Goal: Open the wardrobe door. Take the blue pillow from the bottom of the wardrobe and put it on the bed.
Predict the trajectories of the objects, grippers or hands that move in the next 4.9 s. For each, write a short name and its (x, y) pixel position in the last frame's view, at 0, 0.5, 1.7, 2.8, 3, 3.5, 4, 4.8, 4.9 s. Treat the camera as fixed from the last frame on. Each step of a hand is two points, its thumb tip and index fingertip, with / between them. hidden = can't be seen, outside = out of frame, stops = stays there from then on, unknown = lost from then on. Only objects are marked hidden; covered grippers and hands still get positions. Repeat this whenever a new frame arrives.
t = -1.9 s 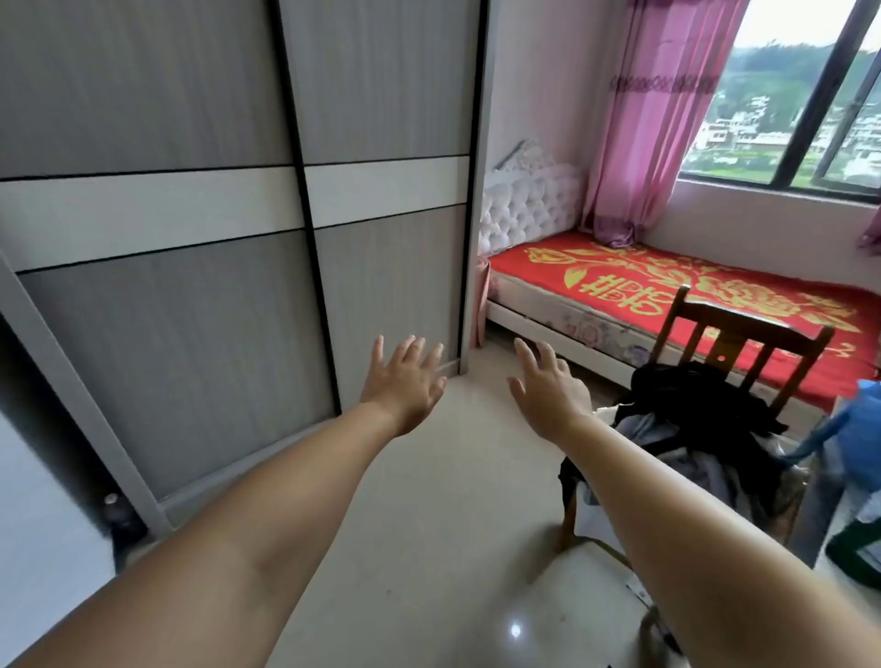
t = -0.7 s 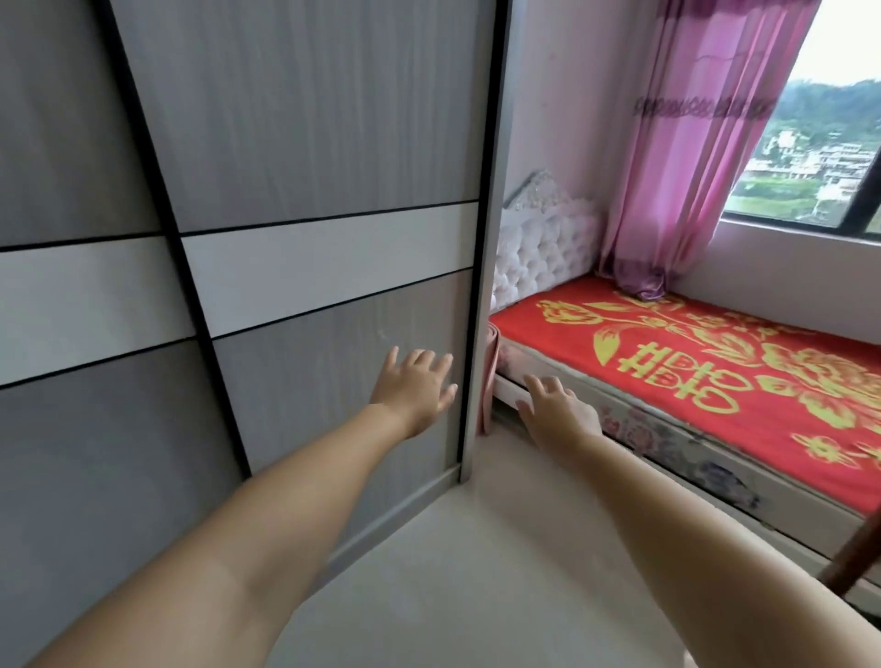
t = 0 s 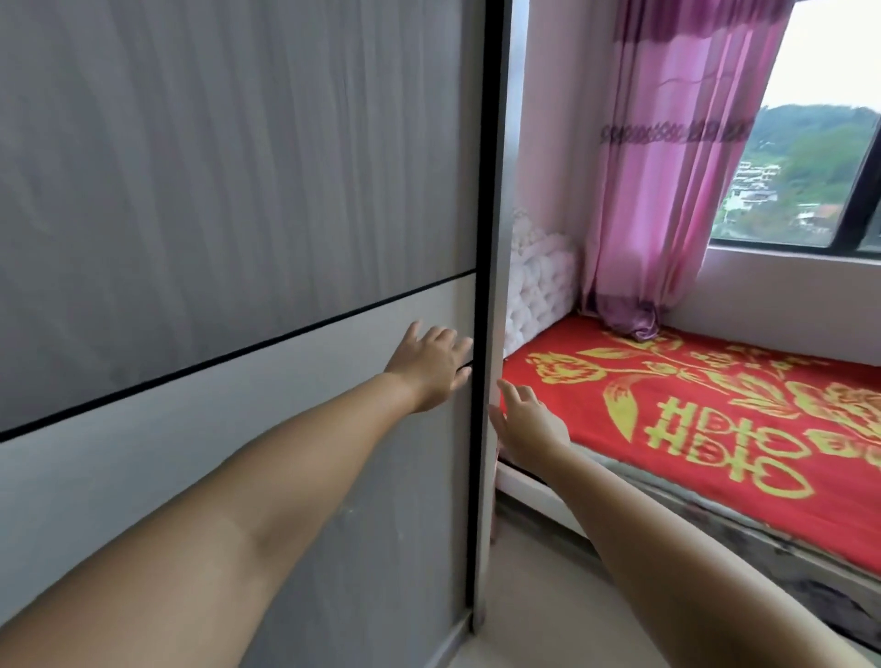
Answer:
gray sliding wardrobe door with white stripe: (268, 386) (306, 323) (213, 389) outside hidden outside outside hidden hidden
left hand: (467, 366)/(465, 337) (464, 309)/(478, 293) (391, 339)/(412, 315) (13, 536)/(15, 554) outside (182, 509)/(167, 494) (327, 492)/(310, 481) (285, 536)/(270, 519) (281, 551)/(261, 527)
right hand: (489, 402)/(499, 377) (462, 340)/(484, 337) (395, 379)/(413, 370) (57, 582)/(101, 578) outside/(30, 628) (184, 503)/(215, 501) (392, 457)/(389, 444) (323, 505)/(315, 486) (322, 512)/(308, 489)

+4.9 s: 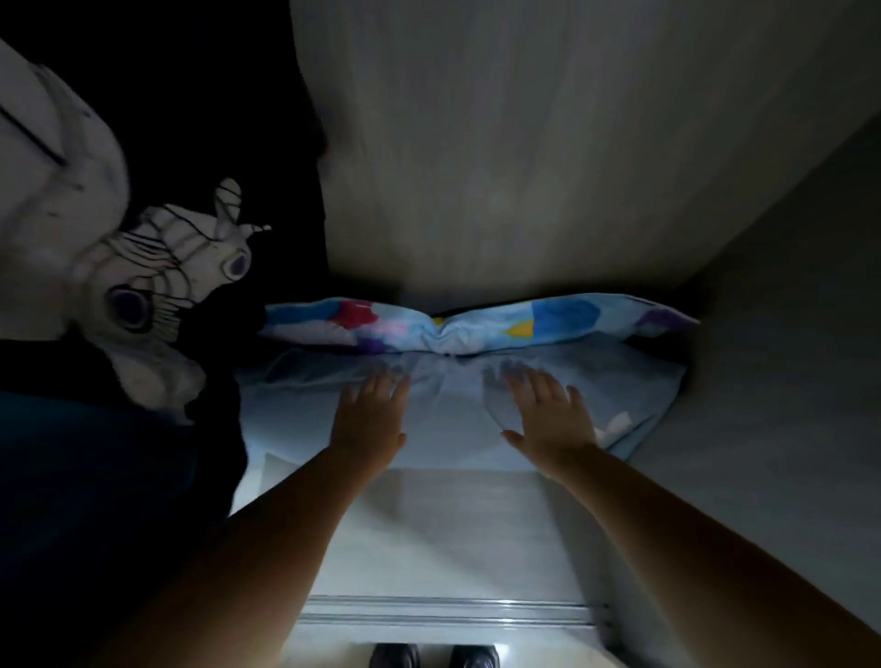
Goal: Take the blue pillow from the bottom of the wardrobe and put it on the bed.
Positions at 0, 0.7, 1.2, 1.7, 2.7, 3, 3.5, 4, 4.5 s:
blue pillow: (457, 410) (451, 435) (500, 423) (518, 608) hidden hidden hidden hidden hidden
left hand: (405, 431)/(404, 367) (378, 406)/(382, 398) (383, 332)/(400, 313) (384, 343)/(436, 321) unknown
right hand: (502, 426)/(511, 364) (500, 428)/(502, 403) (574, 393)/(585, 358) (637, 632)/(679, 554) unknown

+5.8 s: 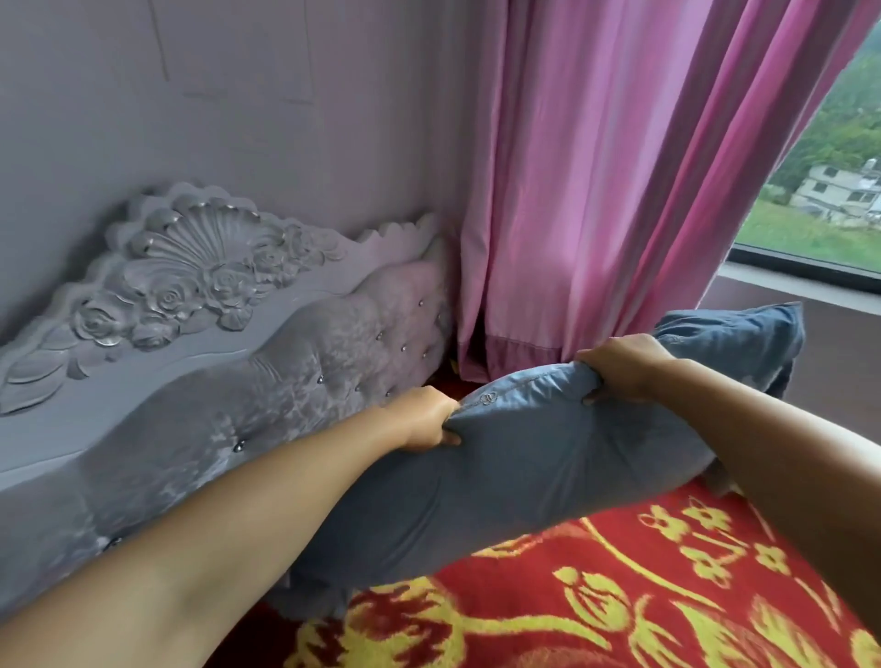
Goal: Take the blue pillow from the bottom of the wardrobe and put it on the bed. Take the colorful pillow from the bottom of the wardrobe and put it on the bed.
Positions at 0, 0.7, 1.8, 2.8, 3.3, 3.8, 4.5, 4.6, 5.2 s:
blue pillow: (523, 461) (494, 384) (458, 422) (461, 439) stops
left hand: (459, 439)/(455, 425) (458, 378)/(450, 382) (427, 434)/(409, 419) (271, 330)/(266, 329) (401, 315)/(392, 311) (436, 393)/(420, 400) (289, 424)/(271, 435) (284, 424)/(264, 439) (448, 657)/(418, 656)
right hand: (576, 402)/(583, 371) (502, 329)/(492, 313) (466, 402)/(464, 386) (399, 302)/(403, 296) (491, 308)/(502, 307) (519, 367)/(520, 357) (400, 388)/(415, 374) (406, 389)/(421, 374) (545, 598)/(543, 557)

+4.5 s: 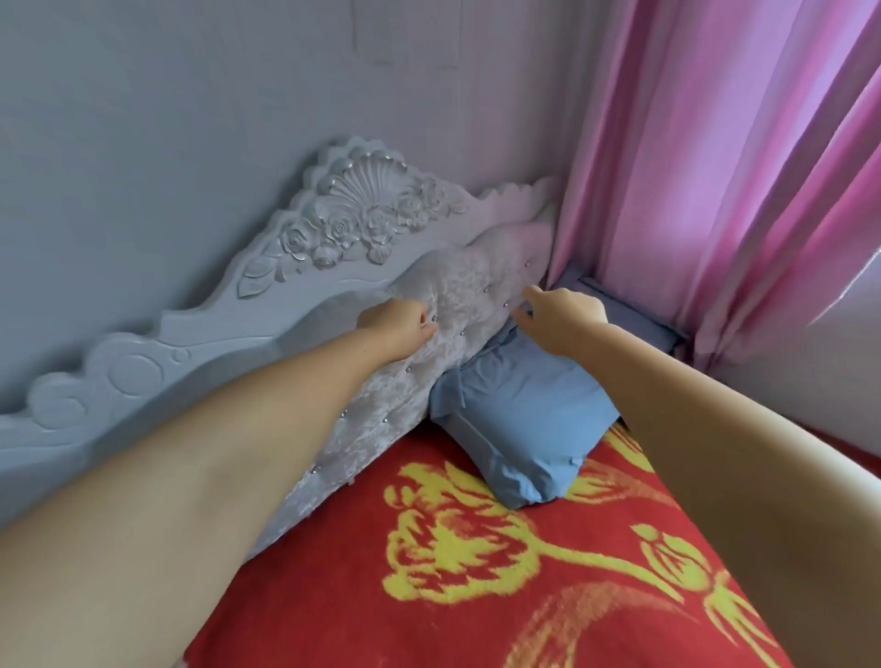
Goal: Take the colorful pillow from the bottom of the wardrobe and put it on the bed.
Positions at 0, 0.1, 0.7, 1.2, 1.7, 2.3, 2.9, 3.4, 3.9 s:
left hand: (430, 322)/(415, 331) (427, 320)/(411, 330) (541, 500)/(516, 499) outside outside unknown
right hand: (520, 303)/(532, 297) (525, 303)/(537, 297) (629, 479)/(630, 455) outside outside unknown

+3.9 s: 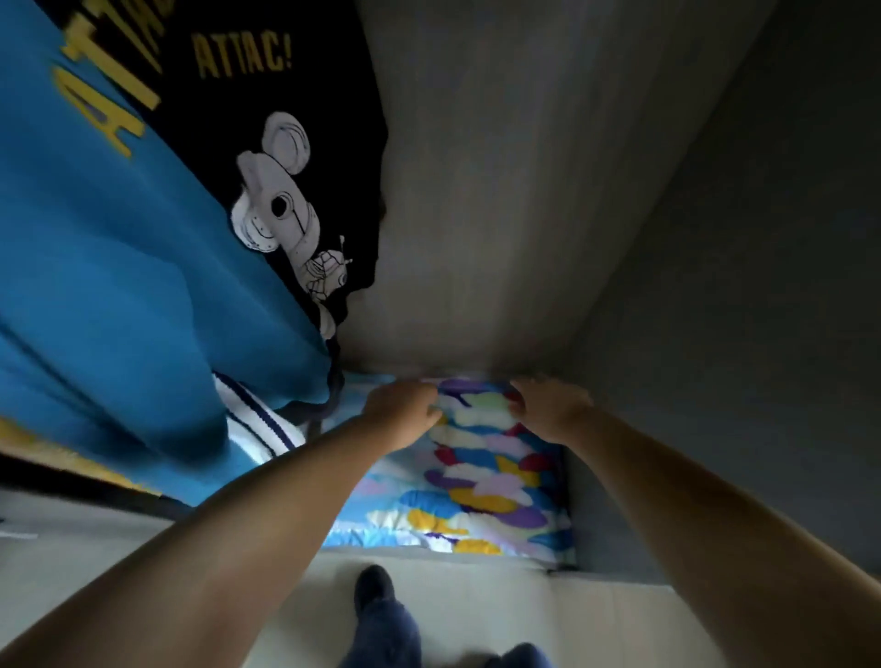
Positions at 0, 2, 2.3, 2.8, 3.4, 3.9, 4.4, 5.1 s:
colorful patterned pillow: (434, 475) (444, 431) (473, 391) (493, 424) outside hidden hidden outside
left hand: (438, 405)/(429, 399) (412, 396)/(408, 384) (435, 344)/(437, 334) (472, 362)/(474, 344) (591, 541)/(606, 531) outside outside outside
right hand: (507, 402)/(513, 377) (477, 411)/(493, 404) (507, 393)/(527, 388) (546, 449)/(575, 449) outside unknown

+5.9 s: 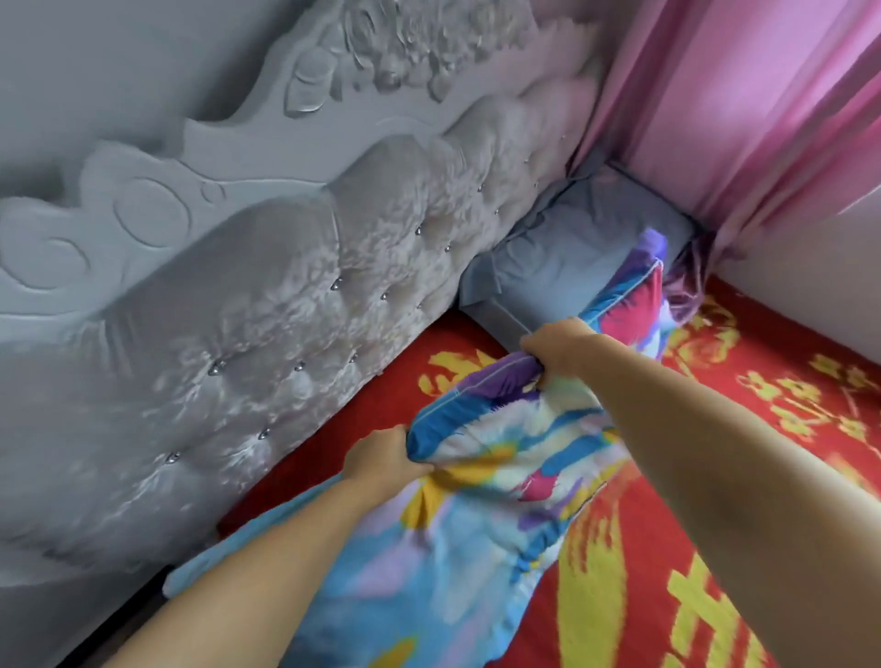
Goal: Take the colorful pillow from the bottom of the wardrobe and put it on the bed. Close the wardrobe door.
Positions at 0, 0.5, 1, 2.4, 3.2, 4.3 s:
colorful patterned pillow: (475, 496) (411, 490) (426, 479) (442, 471) stops
left hand: (440, 466)/(414, 446) (359, 459)/(326, 429) (373, 435)/(351, 418) (572, 317)/(563, 278) (532, 564)/(475, 475) unknown
right hand: (530, 384)/(528, 353) (427, 474)/(414, 434) (501, 477)/(543, 484) (619, 348)/(638, 307) (754, 553)/(755, 453) unknown

